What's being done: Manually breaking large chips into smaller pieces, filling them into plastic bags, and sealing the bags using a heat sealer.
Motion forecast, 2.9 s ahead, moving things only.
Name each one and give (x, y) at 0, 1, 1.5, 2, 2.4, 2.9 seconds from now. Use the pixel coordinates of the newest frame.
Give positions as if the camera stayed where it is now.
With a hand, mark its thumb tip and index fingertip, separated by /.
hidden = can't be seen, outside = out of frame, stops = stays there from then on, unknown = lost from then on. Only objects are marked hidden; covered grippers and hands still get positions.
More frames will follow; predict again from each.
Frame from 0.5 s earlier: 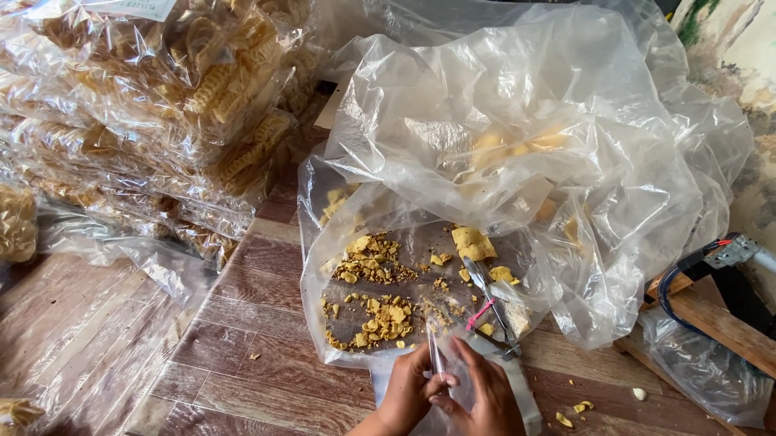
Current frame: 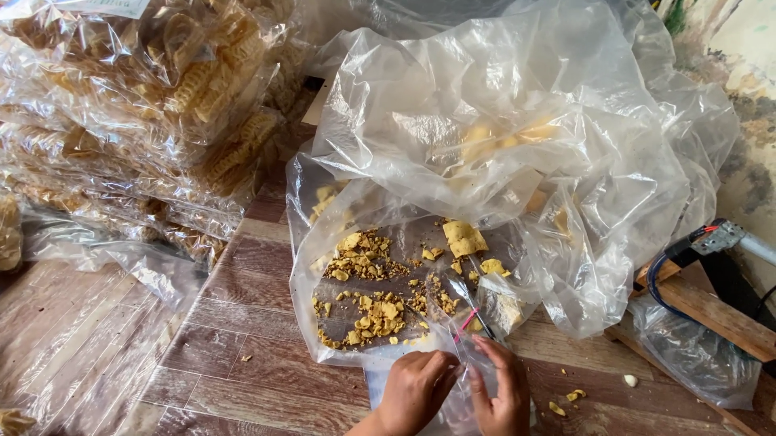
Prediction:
small clear plastic bag: (462, 363) (423, 327) (386, 291) (397, 290) (406, 287) (396, 283)
metal tongs with pink tie: (474, 310) (464, 311) (503, 285) (490, 265) (504, 303) (478, 325)
large yellow chip: (463, 237) (463, 237) (463, 237) (445, 236) (442, 274) (431, 299)
left hand: (461, 366)/(452, 368) (401, 337)/(401, 323) (369, 305)/(372, 290) (384, 287)/(384, 275) (395, 274)/(393, 262) (418, 292)/(414, 267)
right hand: (479, 369)/(482, 342) (446, 347)/(478, 293) (520, 296)/(521, 251) (508, 282)/(505, 254) (512, 332)/(517, 304) (487, 345)/(492, 322)

